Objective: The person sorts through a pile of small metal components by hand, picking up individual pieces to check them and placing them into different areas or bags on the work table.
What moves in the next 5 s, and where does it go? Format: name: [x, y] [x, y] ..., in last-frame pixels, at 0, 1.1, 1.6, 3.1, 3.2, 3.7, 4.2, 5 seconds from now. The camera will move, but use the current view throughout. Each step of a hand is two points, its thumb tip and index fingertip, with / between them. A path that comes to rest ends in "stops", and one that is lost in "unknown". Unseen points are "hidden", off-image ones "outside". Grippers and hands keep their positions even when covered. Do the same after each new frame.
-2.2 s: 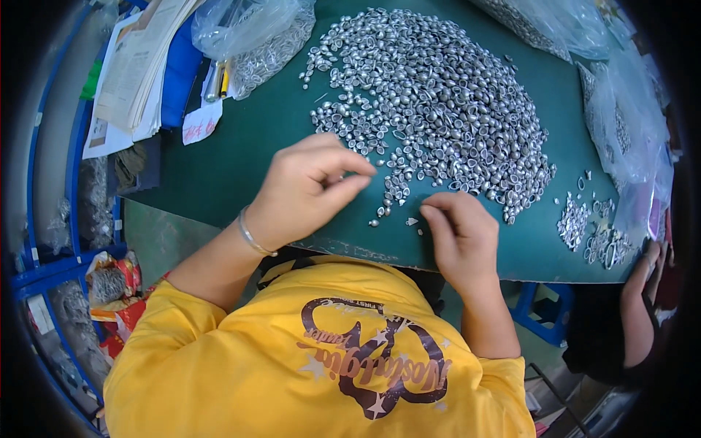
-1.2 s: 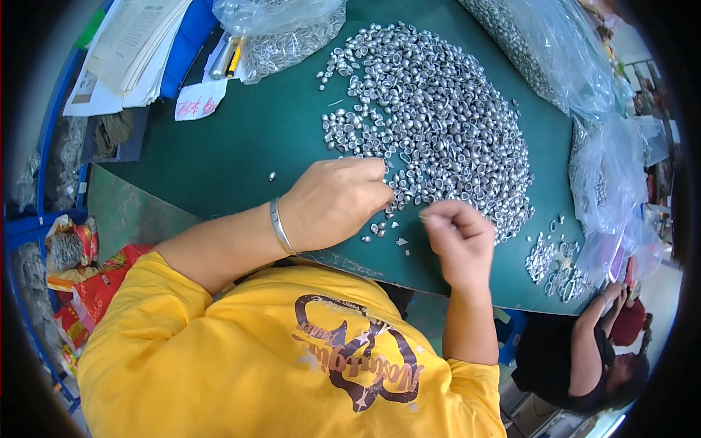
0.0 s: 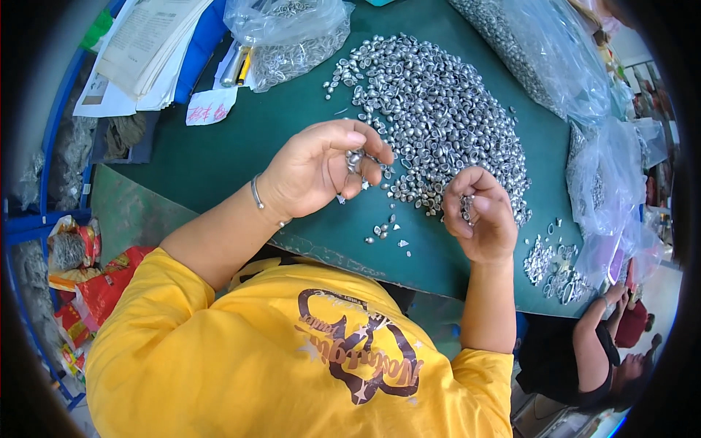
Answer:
handful of silver metal shells: [353, 161] hidden hidden [376, 157] [370, 154] hidden hidden hidden
left hand: [365, 134]/[378, 144] [389, 194]/[388, 186] [400, 178]/[397, 175] [412, 174]/[410, 168] [398, 138]/[406, 135] [406, 172]/[407, 166] [412, 177]/[412, 167] [416, 171]/[420, 166]
right hand: [461, 201]/[461, 186] [417, 179]/[412, 182] [413, 175]/[412, 167] [440, 179]/[440, 173] [438, 181]/[436, 176] [432, 180]/[433, 179] [430, 186]/[432, 183] [469, 167]/[462, 165]

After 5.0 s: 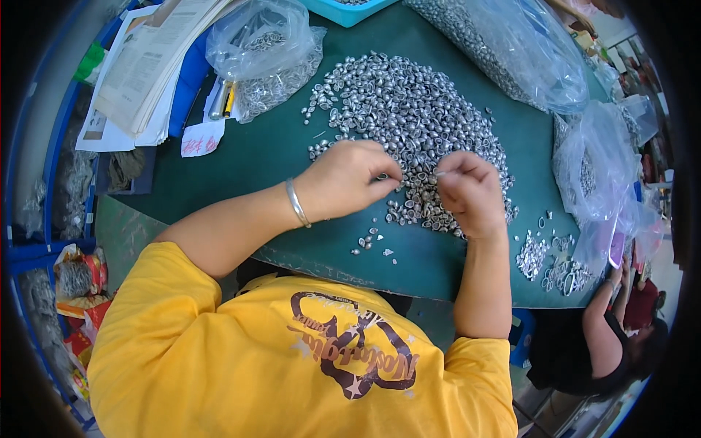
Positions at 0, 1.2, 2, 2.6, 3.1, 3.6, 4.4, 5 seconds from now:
left hand: [393, 183]/[397, 177] [393, 185]/[395, 182] [395, 192]/[397, 187] [386, 226]/[386, 218] [393, 196]/[392, 192] [387, 223]/[390, 216] [376, 234]/[380, 228] [391, 163]/[394, 167]
right hand: [443, 173]/[437, 172] [411, 203]/[410, 203] [427, 193]/[421, 193] [456, 186]/[450, 179] [431, 216]/[428, 213] [415, 222]/[416, 216] [417, 228]/[421, 224] [393, 245]/[394, 243]

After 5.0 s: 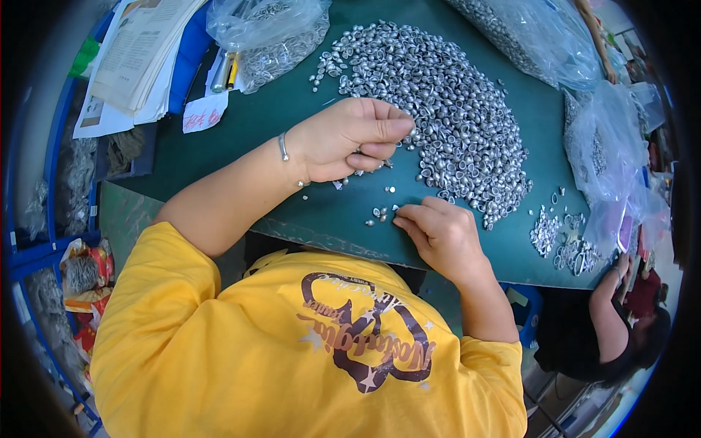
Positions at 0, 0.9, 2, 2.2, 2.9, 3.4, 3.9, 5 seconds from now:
left hand: [406, 129]/[409, 134] [379, 214]/[383, 204] [339, 176]/[343, 168] [343, 174]/[347, 168] [339, 162]/[336, 155] [342, 159]/[349, 151] [314, 126]/[315, 134] [332, 146]/[331, 142]
right hand: [407, 217]/[408, 215] [392, 258]/[394, 249] [381, 175]/[383, 170] [378, 169]/[381, 168] [367, 163]/[369, 160] [383, 150]/[380, 148] [365, 157]/[364, 157] [379, 156]/[380, 156]

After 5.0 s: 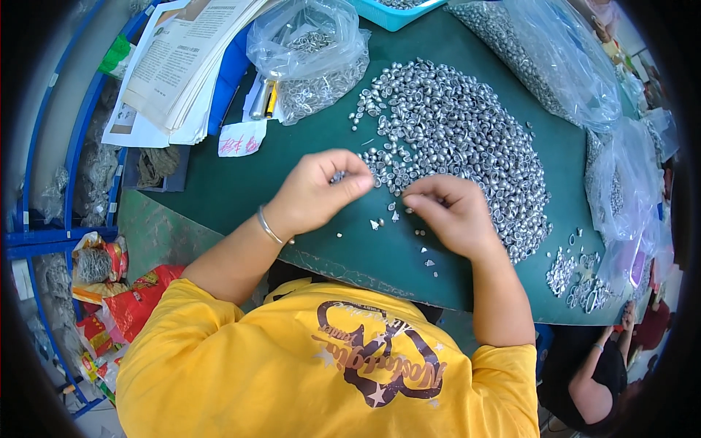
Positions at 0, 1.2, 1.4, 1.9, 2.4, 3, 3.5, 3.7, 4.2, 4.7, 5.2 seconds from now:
handful of silver metal shells: [337, 176] [313, 184] [307, 185] hidden hidden [359, 170] [547, 189] [586, 196] [634, 208] [624, 208] hidden
small handful of silver metal shells: hidden hidden [469, 208] hidden hidden [462, 186] hidden hidden hidden hidden hidden
left hand: [368, 185]/[367, 180] [386, 220]/[384, 209] [316, 154]/[322, 161] [328, 220]/[327, 211] [363, 157]/[364, 167] [378, 141]/[385, 154] [501, 198]/[520, 187] [510, 199]/[534, 180] [339, 118]/[346, 114] [338, 126]/[344, 124] [345, 130]/[348, 129]
right hand: [413, 199]/[413, 198] [432, 193]/[427, 194] [452, 171]/[443, 185] [402, 221]/[400, 218] [400, 197]/[400, 193] [467, 154]/[457, 172] [494, 150]/[471, 151] [485, 147]/[468, 149] [646, 204]/[640, 205] [644, 208]/[639, 207] [612, 197]/[609, 189]

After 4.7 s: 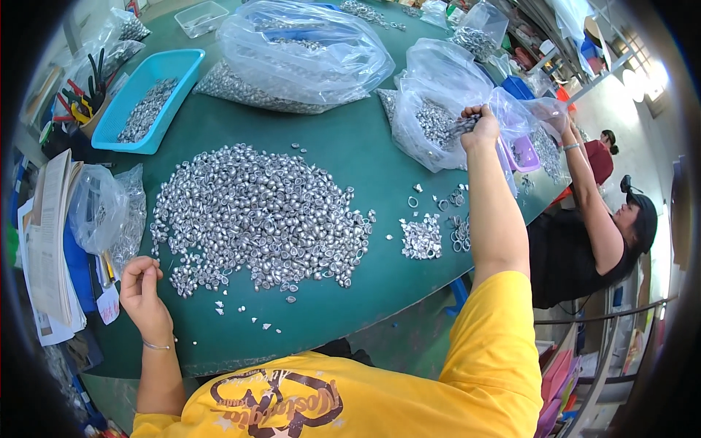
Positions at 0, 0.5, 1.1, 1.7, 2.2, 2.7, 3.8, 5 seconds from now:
left hand: [148, 266]/[150, 263] [155, 265]/[157, 263] [159, 266]/[160, 262] [162, 266]/[163, 265] [217, 268]/[206, 249] [218, 258]/[214, 253] [137, 147]/[140, 136] [213, 297]/[208, 285]
right hand: [488, 105]/[480, 110] [442, 128]/[435, 123] [440, 128]/[437, 129] [443, 118]/[442, 117] [259, 214]/[256, 206] [227, 258]/[222, 249] [245, 237]/[243, 233] [232, 279]/[227, 276]

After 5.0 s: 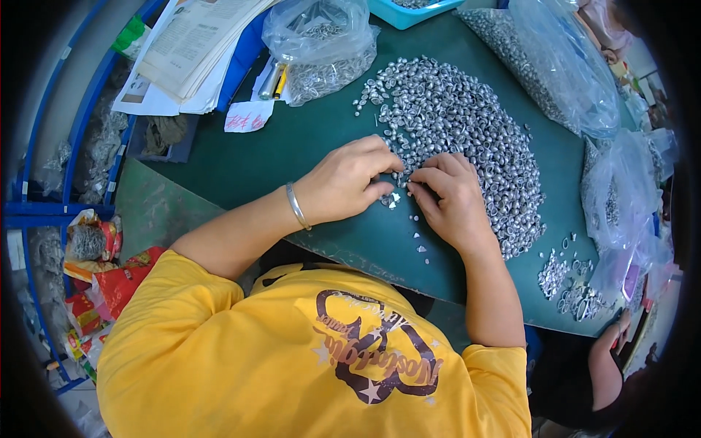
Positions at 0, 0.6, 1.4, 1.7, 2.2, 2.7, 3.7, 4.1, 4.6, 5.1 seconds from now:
oval silver metal shell: hidden hidden [442, 186] [429, 206] [368, 258] [368, 251] [373, 250] stops
oval silver metal shell: hidden hidden hidden hidden [399, 205] [429, 207] [381, 254] stops
oval silver metal shell: hidden hidden hidden hidden hidden hidden [401, 201] [374, 239] stops
left hand: [389, 186]/[396, 173] outside [391, 226]/[397, 238] [385, 226]/[401, 257] [383, 242]/[404, 260] [387, 223]/[403, 253] [389, 217]/[411, 247] [391, 219]/[406, 246] [391, 219]/[410, 250] [394, 220]/[411, 251]
right hand: [419, 185]/[419, 179] [454, 166]/[455, 160] [446, 180]/[439, 174] [437, 202]/[437, 198] [407, 210]/[404, 193] [439, 207]/[430, 196] [404, 209]/[405, 192] [407, 157]/[406, 143] [419, 173]/[419, 166] [399, 152]/[395, 140]

